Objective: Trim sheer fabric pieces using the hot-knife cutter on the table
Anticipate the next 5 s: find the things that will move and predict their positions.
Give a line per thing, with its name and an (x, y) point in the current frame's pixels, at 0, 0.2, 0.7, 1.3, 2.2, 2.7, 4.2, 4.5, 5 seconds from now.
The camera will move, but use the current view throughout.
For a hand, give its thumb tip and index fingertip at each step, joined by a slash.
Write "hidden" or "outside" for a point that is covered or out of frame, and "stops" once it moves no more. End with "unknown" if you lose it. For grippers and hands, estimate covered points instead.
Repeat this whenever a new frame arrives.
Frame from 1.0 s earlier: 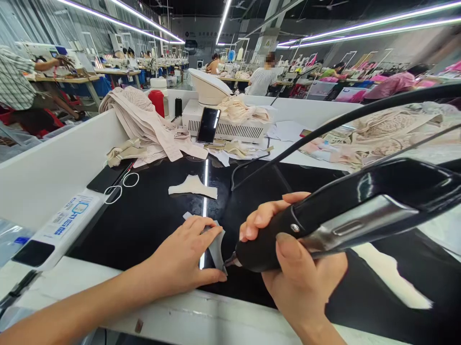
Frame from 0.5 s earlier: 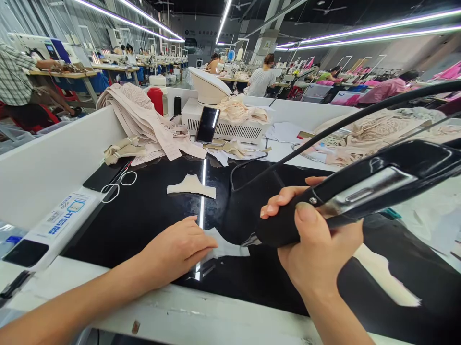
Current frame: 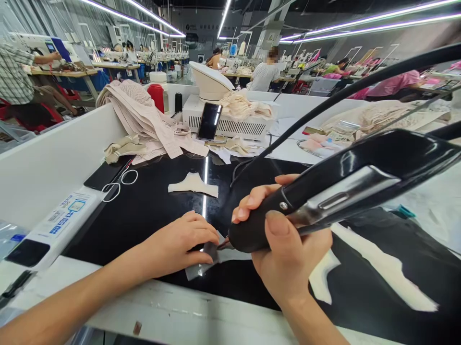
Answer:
black hot-knife cutter: (342, 192) (334, 197) (330, 208) (336, 206) (335, 212) (348, 218) (420, 211) (421, 205) (425, 183)
sheer fabric piece: (214, 252) (214, 254) (217, 251) (218, 247) (219, 247) (222, 249) (232, 253) (223, 252) (223, 260)
left hand: (213, 264)/(220, 251) (212, 265)/(220, 251) (214, 267)/(222, 250) (205, 268)/(218, 260) (207, 285)/(223, 262) (208, 288)/(220, 264) (219, 292)/(236, 259) (214, 246)/(223, 235) (209, 239)/(212, 242)
right hand: (264, 206)/(280, 183) (262, 212)/(278, 186) (273, 225)/(288, 193) (269, 214)/(286, 191) (271, 228)/(283, 199) (283, 232)/(293, 201) (322, 209)/(346, 194) (324, 208)/(349, 188) (254, 248)/(245, 238)

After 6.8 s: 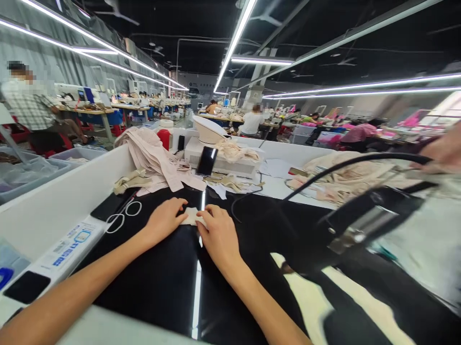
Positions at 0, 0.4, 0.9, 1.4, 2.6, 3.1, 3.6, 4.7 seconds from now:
sheer fabric piece: hidden (312, 302) (312, 302) (322, 315) (331, 327) outside outside (206, 307)
left hand: (184, 214)/(187, 205) (199, 235)/(202, 229) outside outside/(295, 336) outside/(291, 312) outside/(300, 324) (282, 325)/(300, 332) (207, 283)/(198, 289)
right hand: (199, 221)/(197, 216) (268, 320)/(263, 325) (322, 342)/(308, 335) (343, 336)/(331, 339) outside outside outside (220, 305)/(220, 316)

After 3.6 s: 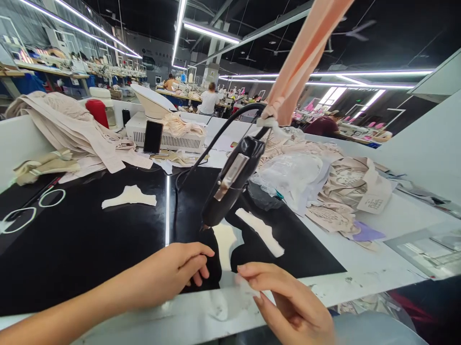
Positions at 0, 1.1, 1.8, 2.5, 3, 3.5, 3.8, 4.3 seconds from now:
sheer fabric piece: (241, 287) (138, 266) (136, 270) (142, 245) (144, 246) stops
left hand: (203, 257)/(217, 258) (141, 247)/(135, 254) (135, 242)/(130, 248) (136, 245)/(133, 251) (127, 253)/(142, 246) stops
right hand: (255, 284)/(247, 287) (151, 260)/(155, 269) (149, 263)/(148, 264) (158, 247)/(153, 254) (203, 252)/(195, 248) (264, 236)/(262, 233) (244, 225)/(247, 217) (245, 224)/(248, 218)

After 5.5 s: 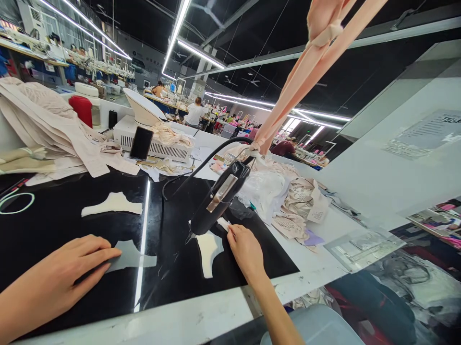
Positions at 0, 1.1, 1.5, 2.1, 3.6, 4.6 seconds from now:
sheer fabric piece: hidden (234, 232) (257, 244) (262, 232) (376, 290) hidden
left hand: (107, 266)/(121, 254) (107, 267)/(120, 255) (105, 267)/(120, 255) (105, 266)/(120, 254) (255, 265)/(263, 273) (224, 301)/(209, 281)

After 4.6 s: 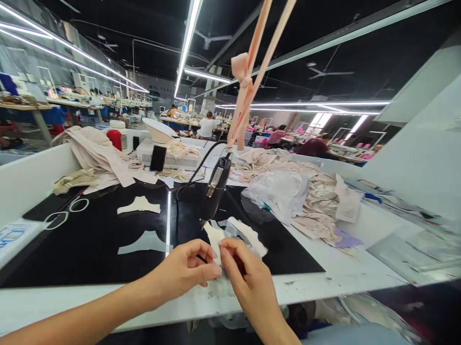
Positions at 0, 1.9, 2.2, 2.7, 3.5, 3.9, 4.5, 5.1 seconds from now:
sheer fabric piece: (218, 261) (147, 239) (144, 246) (134, 244) (153, 245) (154, 239) (154, 242) (153, 242)
left hand: (223, 271)/(215, 263) (133, 220)/(122, 244) (133, 219)/(129, 237) (121, 240)/(118, 246) (154, 241)/(147, 250) (150, 235)/(148, 244) (145, 239)/(141, 247) (145, 239)/(142, 249)

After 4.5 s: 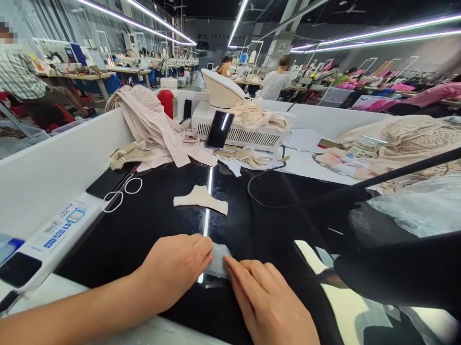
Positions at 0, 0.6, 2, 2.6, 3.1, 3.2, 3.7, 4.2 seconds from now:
black hot-knife cutter: (411, 268) (411, 268) (411, 268) (411, 268) (460, 252) outside (378, 210) (367, 207)
sheer fabric piece: (218, 261) (217, 261) (221, 256) (229, 268) (233, 278) stops
left hand: (206, 251)/(201, 261) (205, 251)/(201, 264) (218, 269)/(222, 262) (208, 268)/(222, 263) (209, 284)/(225, 275) (210, 280)/(226, 274) (219, 281)/(225, 276) (218, 279)/(225, 274)
right hand: (236, 272)/(225, 256) (236, 273)/(223, 257) (235, 272)/(222, 257) (271, 293)/(259, 275) (423, 232)/(427, 191) (394, 227)/(431, 184) (290, 230)/(310, 194) (281, 219)/(302, 192)

